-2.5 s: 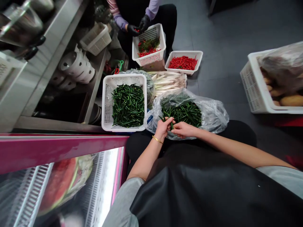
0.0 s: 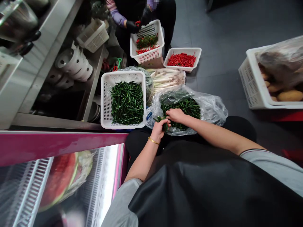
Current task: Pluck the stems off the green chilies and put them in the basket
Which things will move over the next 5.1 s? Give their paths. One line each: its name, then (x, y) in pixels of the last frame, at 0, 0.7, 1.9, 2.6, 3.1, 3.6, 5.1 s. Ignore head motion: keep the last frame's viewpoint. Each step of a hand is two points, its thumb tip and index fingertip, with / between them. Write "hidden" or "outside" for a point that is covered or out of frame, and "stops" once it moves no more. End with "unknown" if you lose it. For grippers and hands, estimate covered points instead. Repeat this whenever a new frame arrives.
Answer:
bunch of green chilies: (162, 122) (153, 118) (155, 116) (166, 123) (165, 124) (152, 116) (153, 115)
left hand: (170, 120)/(168, 122) (162, 116)/(157, 119) (163, 114)/(161, 116) (174, 125)/(172, 126) (173, 127)/(169, 125) (161, 114)/(158, 112) (161, 112)/(159, 114)
right hand: (167, 117)/(169, 116) (167, 116)/(169, 115) (168, 116)/(166, 115) (170, 122)/(174, 127) (165, 119)/(169, 125) (161, 115)/(165, 112) (172, 114)/(171, 112)

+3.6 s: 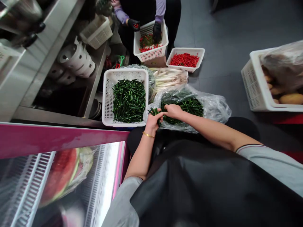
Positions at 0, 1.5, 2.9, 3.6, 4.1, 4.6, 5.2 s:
bunch of green chilies: (154, 113) (155, 112) (165, 118) (167, 123) (168, 135) (152, 114) (166, 111)
left hand: (164, 111)/(160, 110) (164, 109)/(162, 112) (170, 113)/(168, 114) (175, 126)/(174, 123) (172, 146)/(174, 139) (162, 114)/(159, 113) (177, 114)/(171, 111)
right hand: (163, 113)/(167, 110) (174, 112)/(173, 111) (176, 108)/(174, 108) (177, 123)/(183, 126) (184, 144)/(191, 141) (170, 111)/(170, 110) (175, 109)/(175, 111)

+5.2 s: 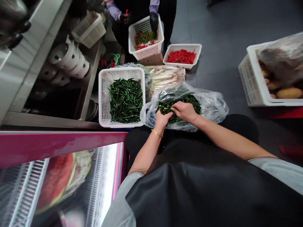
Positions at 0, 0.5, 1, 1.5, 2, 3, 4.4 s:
bunch of green chilies: hidden hidden hidden (174, 111) (175, 114) (171, 120) (167, 117)
left hand: (175, 113)/(169, 110) (169, 115)/(164, 111) (129, 88)/(120, 82) (180, 114)/(177, 109) (180, 116)/(178, 117) (172, 111)/(172, 114) (174, 114)/(173, 118)
right hand: (173, 108)/(173, 110) (174, 111)/(178, 114) (188, 106)/(190, 107) (178, 108)/(179, 108) (175, 109)/(179, 112) (173, 126)/(175, 126) (188, 102)/(188, 98)

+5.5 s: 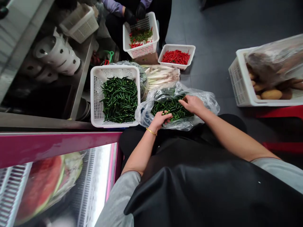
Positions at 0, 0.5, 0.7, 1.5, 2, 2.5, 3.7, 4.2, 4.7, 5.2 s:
bunch of green chilies: (165, 115) (167, 116) (165, 119) (167, 116) (161, 117) (155, 113) (164, 124) (160, 120) (165, 119) (169, 127)
left hand: (173, 114)/(171, 117) (171, 111)/(171, 115) (172, 114)/(168, 119) (175, 114)/(172, 115) (168, 111)/(167, 114) (161, 107)/(161, 111) (173, 125)/(168, 123) (168, 119)/(168, 116) (173, 123)/(170, 121) (181, 134)/(177, 130)
right hand: (179, 102)/(181, 103) (172, 118)/(174, 120) (169, 125)/(170, 125) (175, 122)/(177, 126) (177, 107)/(177, 105) (177, 112)/(177, 110) (172, 122)/(173, 127) (174, 104)/(179, 110) (168, 124)/(174, 129) (176, 127)/(183, 132)

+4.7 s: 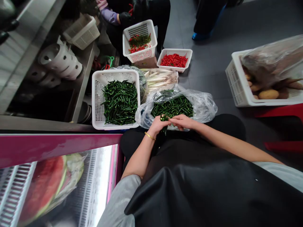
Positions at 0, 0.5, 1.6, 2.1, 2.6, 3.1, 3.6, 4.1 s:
bunch of green chilies: (164, 120) (169, 127) (174, 103) (174, 102) (171, 116) (172, 105) (162, 109) (161, 105)
left hand: (173, 123)/(170, 121) (180, 134)/(177, 130) (177, 108)/(176, 104) (183, 109)/(178, 104) (178, 116)/(175, 115) (179, 110)/(176, 106) (169, 110)/(168, 107) (169, 109)/(166, 106)
right hand: (168, 124)/(173, 129) (175, 126)/(182, 131) (178, 101)/(179, 102) (179, 102)/(187, 106) (181, 106)/(186, 109) (178, 100)/(181, 105) (186, 108)/(190, 108) (178, 111)/(181, 114)

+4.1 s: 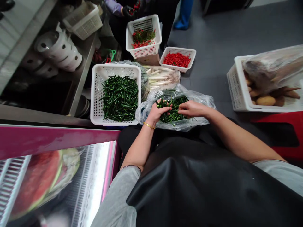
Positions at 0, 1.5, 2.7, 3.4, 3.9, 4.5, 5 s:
bunch of green chilies: hidden hidden (169, 122) (172, 124) (165, 112) (156, 110) (169, 113)
left hand: (171, 109)/(167, 106) (122, 92)/(114, 86) (171, 122)/(171, 122) (179, 126)/(178, 128) (174, 113)/(173, 111) (159, 102)/(159, 106) (175, 109)/(172, 113)
right hand: (178, 112)/(182, 115) (189, 114)/(192, 114) (186, 107)/(189, 110) (176, 118)/(179, 124) (184, 114)/(184, 113) (179, 116)/(183, 116) (173, 117)/(175, 117)

